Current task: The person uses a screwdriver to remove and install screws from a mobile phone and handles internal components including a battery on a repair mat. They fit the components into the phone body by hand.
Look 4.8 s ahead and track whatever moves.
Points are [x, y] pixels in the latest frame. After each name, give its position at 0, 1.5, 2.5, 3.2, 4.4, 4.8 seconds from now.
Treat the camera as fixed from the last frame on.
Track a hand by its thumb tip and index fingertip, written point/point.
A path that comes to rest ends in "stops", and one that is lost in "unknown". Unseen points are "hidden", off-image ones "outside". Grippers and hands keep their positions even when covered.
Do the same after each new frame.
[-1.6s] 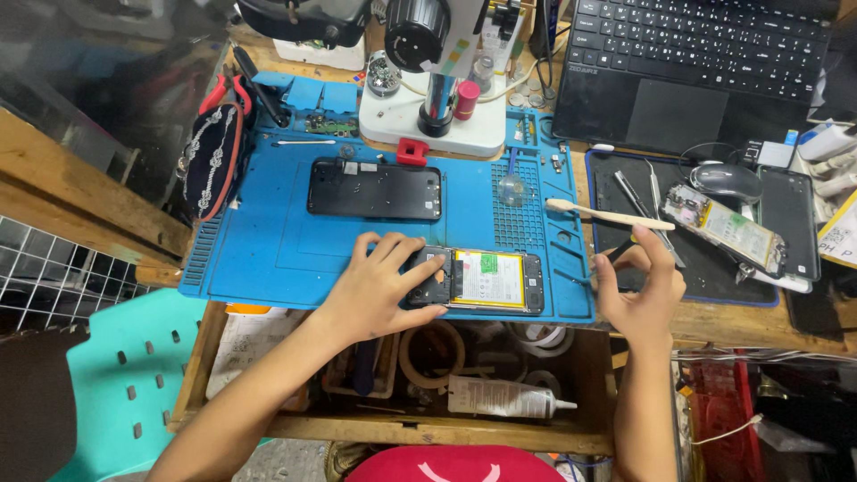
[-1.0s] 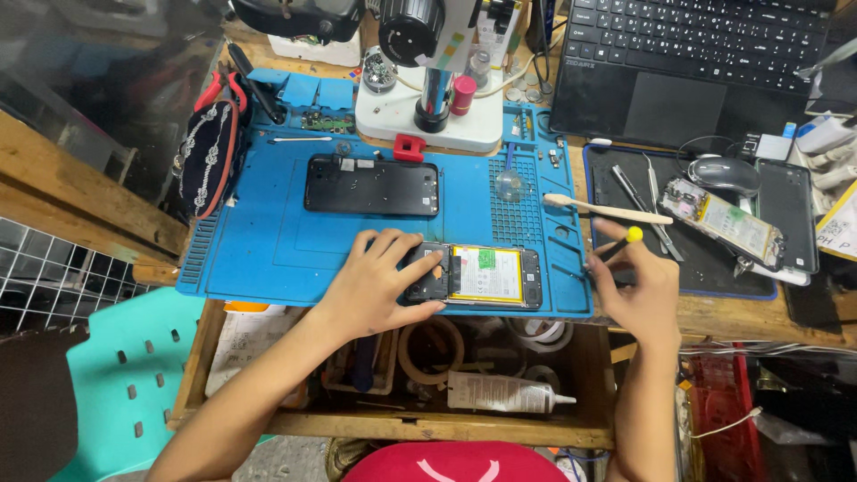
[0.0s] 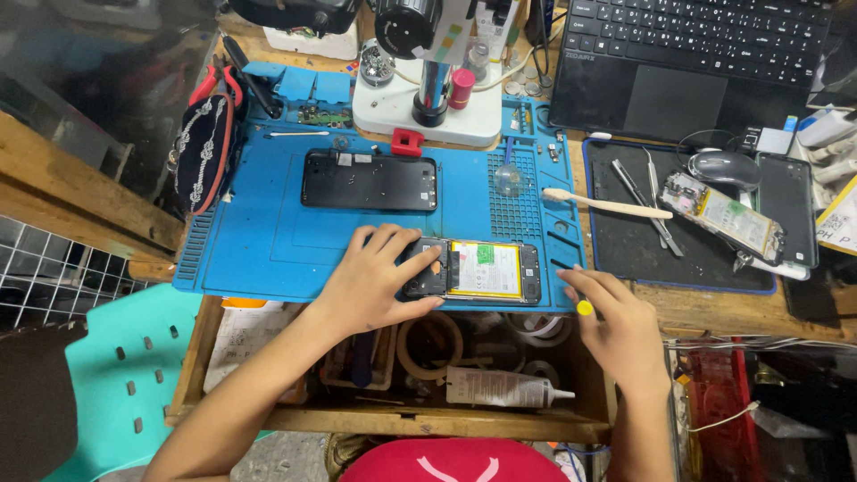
black screwdriver with yellow cap: [578, 303] [566, 305] [575, 297] [576, 301] [597, 302] [687, 280]
left hand: [437, 304]/[435, 249] [436, 304]/[435, 250] [437, 306]/[434, 250] [437, 305]/[436, 250] [526, 304]/[536, 278] [577, 329]/[577, 293]
right hand: [573, 293]/[565, 271] [571, 303]/[558, 285] [573, 298]/[571, 288] [571, 289]/[566, 281] [579, 284]/[576, 280] [666, 263]/[671, 263]

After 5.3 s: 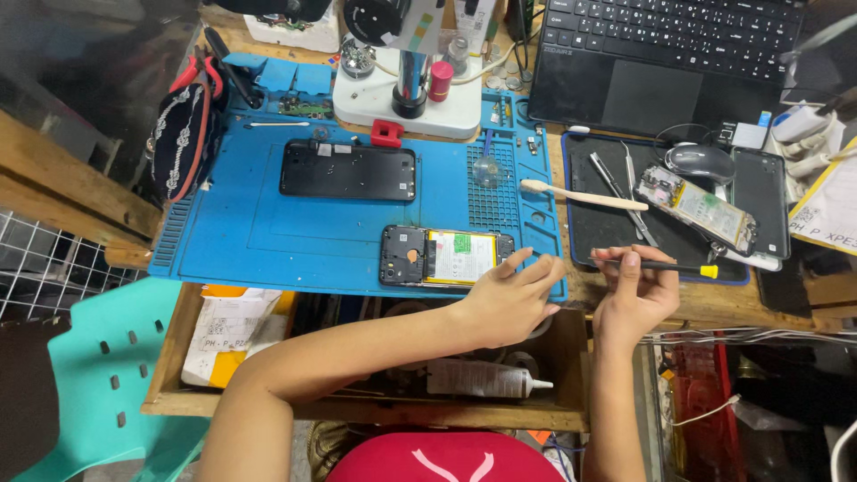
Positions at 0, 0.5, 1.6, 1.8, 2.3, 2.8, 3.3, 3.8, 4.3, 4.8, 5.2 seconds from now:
black screwdriver with yellow cap: [653, 265] [644, 264] [632, 268] [630, 268] [646, 269] [650, 267] [646, 266] [645, 266] [645, 262] [646, 264] [631, 260]
left hand: [554, 309]/[549, 281] [544, 297]/[542, 283] [572, 273]/[563, 269] [569, 271]/[561, 271] [564, 294]/[551, 281] [557, 304]/[542, 289] [529, 277]/[545, 264] [523, 272]/[541, 258] [524, 273]/[538, 262] [537, 252]/[539, 243] [468, 231]/[463, 228]
right hand: [632, 251]/[636, 249] [621, 253]/[624, 250] [608, 259]/[611, 256] [608, 259]/[609, 256] [629, 257]/[629, 255] [629, 255]/[630, 255] [626, 256]/[628, 255] [626, 256]/[627, 254] [626, 254]/[627, 253] [627, 253]/[628, 253] [596, 248]/[604, 242]

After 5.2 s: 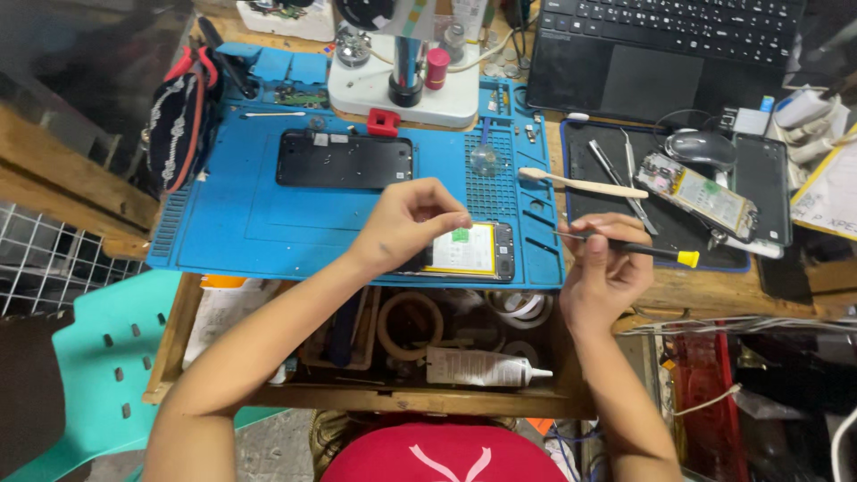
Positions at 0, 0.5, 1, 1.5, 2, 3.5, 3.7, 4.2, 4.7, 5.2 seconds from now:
black screwdriver with yellow cap: [629, 246] [526, 242] [515, 238] [500, 237] [497, 230] [441, 210] [441, 210] [435, 215] [432, 227] [424, 223]
left hand: [465, 219]/[460, 216] [426, 228]/[432, 215] [430, 233]/[435, 223] [424, 227]/[428, 215] [425, 233]/[424, 214] [393, 284]/[414, 231] [392, 284]/[414, 231] [402, 266]/[410, 215] [430, 247]/[430, 204] [422, 232]/[423, 210]
right hand: [594, 235]/[602, 229] [481, 245]/[495, 233] [469, 239]/[481, 229] [446, 236]/[464, 228] [446, 232]/[461, 222] [418, 221]/[426, 216] [418, 222]/[424, 216] [412, 227]/[422, 218] [414, 244]/[422, 221] [428, 239]/[437, 218]

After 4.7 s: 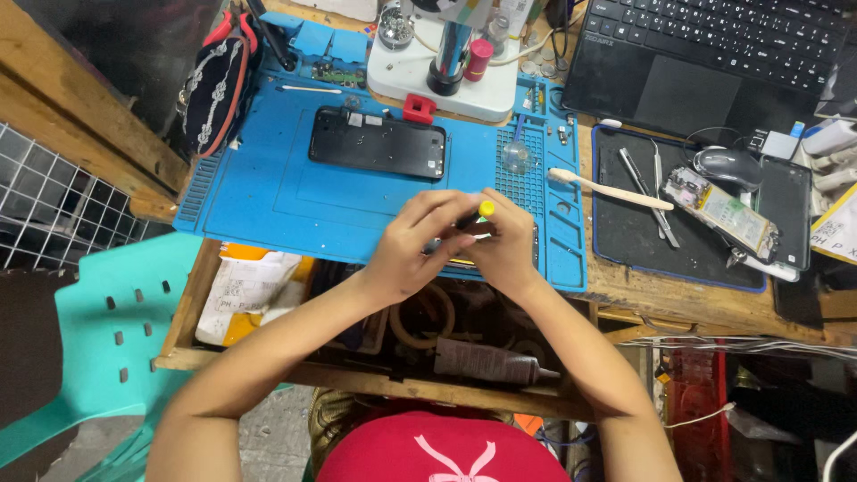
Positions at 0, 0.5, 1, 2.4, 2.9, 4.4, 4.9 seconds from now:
left hand: [467, 240]/[474, 197] [460, 224]/[463, 202] [463, 230]/[473, 206] [458, 243]/[470, 216] [455, 244]/[470, 220] [456, 245]/[469, 214] [457, 241]/[463, 215]
right hand: [446, 236]/[458, 213] [462, 232]/[475, 211] [476, 223]/[482, 206] [463, 228]/[478, 209] [461, 230]/[481, 200] [459, 237]/[469, 208] [463, 230]/[484, 198]

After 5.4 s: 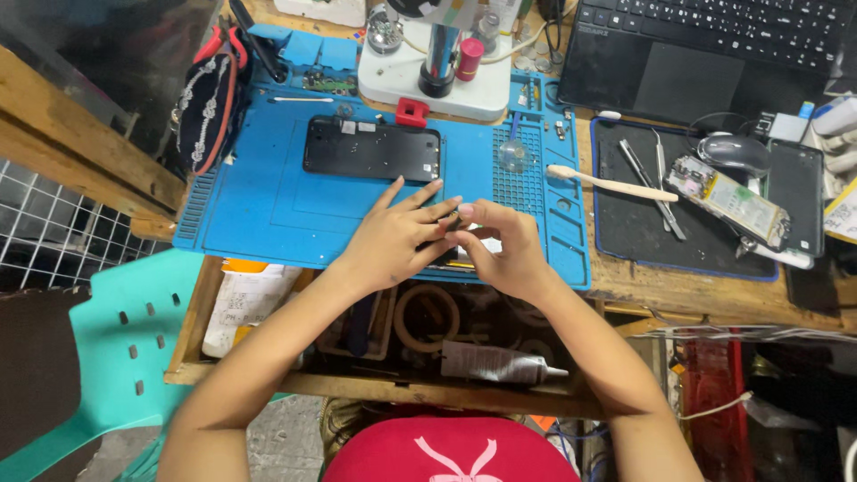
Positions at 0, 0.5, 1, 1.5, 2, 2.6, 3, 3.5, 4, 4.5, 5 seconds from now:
black screwdriver with yellow cap: [455, 222] [456, 222] [451, 224] [536, 207] [620, 245] [560, 291] [624, 277] [665, 266] stops
left hand: [450, 246]/[458, 223] [449, 247]/[461, 223] [449, 248]/[458, 221] [450, 246]/[462, 230] [450, 244]/[463, 228] [454, 246]/[464, 223] [556, 304]/[571, 264] [567, 300]/[581, 257] [571, 302]/[572, 262] [572, 276]/[584, 246] [571, 260]/[585, 241]
right hand: [456, 234]/[464, 206] [453, 232]/[467, 205] [448, 236]/[465, 208] [514, 209]/[561, 175] [610, 245]/[623, 211] [561, 271]/[554, 263] [612, 267]/[636, 250] [659, 262]/[681, 246] stops

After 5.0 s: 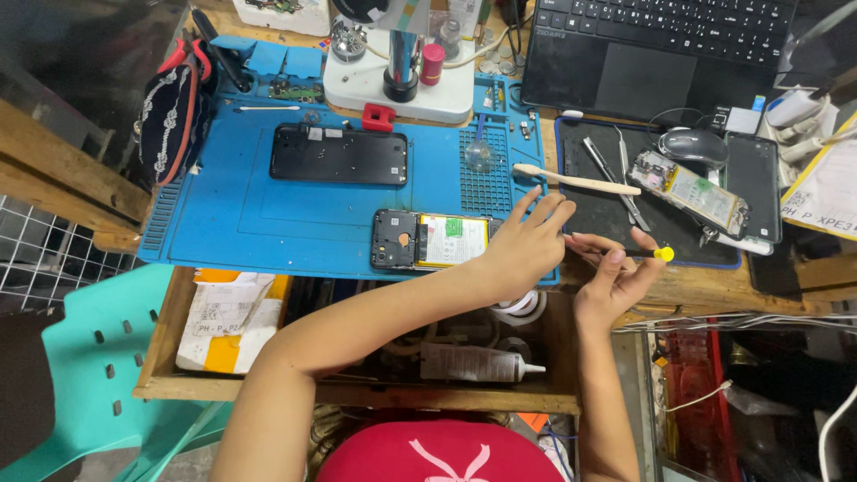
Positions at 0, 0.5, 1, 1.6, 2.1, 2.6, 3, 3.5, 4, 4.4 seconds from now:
black screwdriver with yellow cap: [621, 250] [623, 252] [629, 253] [630, 252] [629, 252] [628, 253] [627, 252] [631, 252] [636, 248] [508, 246]
left hand: [539, 255]/[551, 236] [550, 257]/[560, 238] [538, 263]/[558, 254] [545, 284]/[550, 256] [536, 286]/[537, 252] [523, 270]/[526, 260] [523, 262]/[541, 245] [524, 255]/[545, 239] [456, 258]/[445, 248] [427, 264]/[405, 248]
right hand: [617, 247]/[635, 234] [618, 247]/[635, 234] [628, 249]/[644, 234] [629, 248]/[639, 236] [628, 250]/[642, 233] [626, 248]/[641, 233] [626, 248]/[639, 237] [631, 249]/[644, 235] [624, 244]/[635, 228] [490, 242]/[499, 231]

